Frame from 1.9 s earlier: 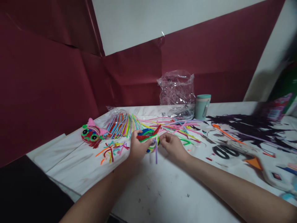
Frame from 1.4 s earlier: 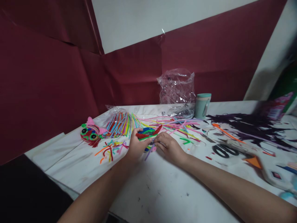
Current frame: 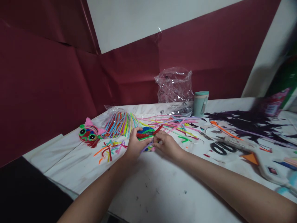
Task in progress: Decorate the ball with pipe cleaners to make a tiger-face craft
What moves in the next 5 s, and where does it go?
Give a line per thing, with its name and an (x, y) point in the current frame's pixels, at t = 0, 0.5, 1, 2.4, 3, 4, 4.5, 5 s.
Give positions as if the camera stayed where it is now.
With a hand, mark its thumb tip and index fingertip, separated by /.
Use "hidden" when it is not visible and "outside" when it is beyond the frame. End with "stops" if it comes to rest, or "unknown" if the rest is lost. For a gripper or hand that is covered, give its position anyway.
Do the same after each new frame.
short light purple pipe cleaner: (151, 144) (150, 144) (150, 144) (151, 139) (152, 138) (160, 162) (165, 162) (167, 160)
left hand: (151, 139)/(142, 130) (150, 137)/(142, 130) (150, 138)/(142, 130) (148, 142)/(142, 128) (142, 136)/(137, 126) (158, 151)/(155, 152) (160, 162)/(158, 164) (164, 162)/(160, 161)
right hand: (153, 144)/(156, 145) (154, 142)/(155, 145) (153, 142)/(155, 145) (156, 137)/(156, 136) (154, 138)/(157, 140) (158, 149)/(161, 155) (171, 164)/(170, 170) (170, 163)/(171, 167)

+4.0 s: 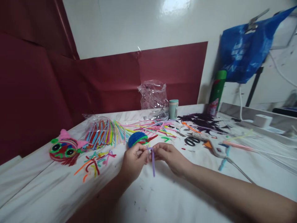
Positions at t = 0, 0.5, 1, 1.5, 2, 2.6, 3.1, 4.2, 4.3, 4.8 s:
short light purple pipe cleaner: (153, 161) (156, 161) (158, 159) (157, 159) (157, 159) (159, 164) (159, 165) (169, 164) (164, 158) (151, 146)
left hand: (151, 151)/(147, 153) (152, 162)/(151, 165) (155, 161)/(152, 162) (154, 161)/(152, 163) (151, 158)/(149, 160) (158, 165)/(155, 166) (159, 166)/(155, 168) (142, 146)/(130, 133) (144, 149)/(132, 133) (138, 137)/(132, 131)
right hand: (151, 150)/(153, 155) (161, 161)/(161, 168) (160, 160)/(161, 165) (162, 160)/(164, 168) (163, 161)/(164, 168) (161, 163)/(162, 170) (162, 165)/(161, 171) (158, 149)/(161, 154) (154, 146)/(157, 150) (144, 133)/(147, 137)

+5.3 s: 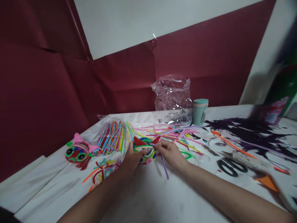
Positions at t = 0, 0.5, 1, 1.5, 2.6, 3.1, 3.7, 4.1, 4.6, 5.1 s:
short light purple pipe cleaner: (163, 164) (163, 167) (165, 167) (162, 173) (158, 179) (151, 178) (167, 169) (164, 173) (149, 168) (159, 181)
left hand: (148, 149)/(140, 141) (146, 149)/(139, 141) (149, 158)/(138, 140) (150, 159)/(139, 142) (151, 158)/(141, 143) (149, 157)/(141, 144) (145, 153)/(139, 144) (141, 151)/(133, 141) (150, 168)/(153, 168) (145, 177)/(149, 183)
right hand: (154, 146)/(155, 151) (155, 148)/(156, 153) (157, 149)/(157, 153) (157, 152)/(162, 159) (157, 160)/(160, 166) (153, 160)/(160, 167) (157, 150)/(162, 155) (157, 153)/(163, 159) (154, 167)/(159, 174) (170, 181)/(172, 190)

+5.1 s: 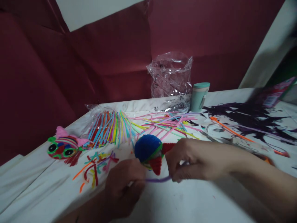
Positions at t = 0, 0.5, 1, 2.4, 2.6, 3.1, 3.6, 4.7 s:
multicolored pipe-cleaner ball with red ears: (149, 152) (145, 144) (141, 142) (143, 144) stops
short light purple pipe cleaner: (159, 180) (152, 144) (150, 143) (150, 143) (149, 144) (149, 145) (149, 145) (150, 143)
left hand: (141, 178)/(146, 184) (149, 159)/(141, 133) (145, 149)/(137, 135) (147, 151)/(137, 133) (144, 146)/(137, 133) (141, 143)/(139, 132) stops
right hand: (171, 178)/(173, 188) (156, 149)/(161, 152) (156, 145)/(156, 150) (155, 148)/(152, 152) (156, 147)/(153, 151) (155, 150)/(151, 151) (155, 154)/(152, 155) (157, 148)/(153, 151)

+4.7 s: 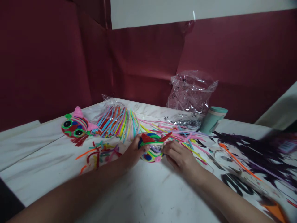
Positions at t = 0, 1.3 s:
short light purple pipe cleaner: (158, 147) (173, 151)
right hand: (166, 154)/(161, 155) (184, 133)/(181, 134)

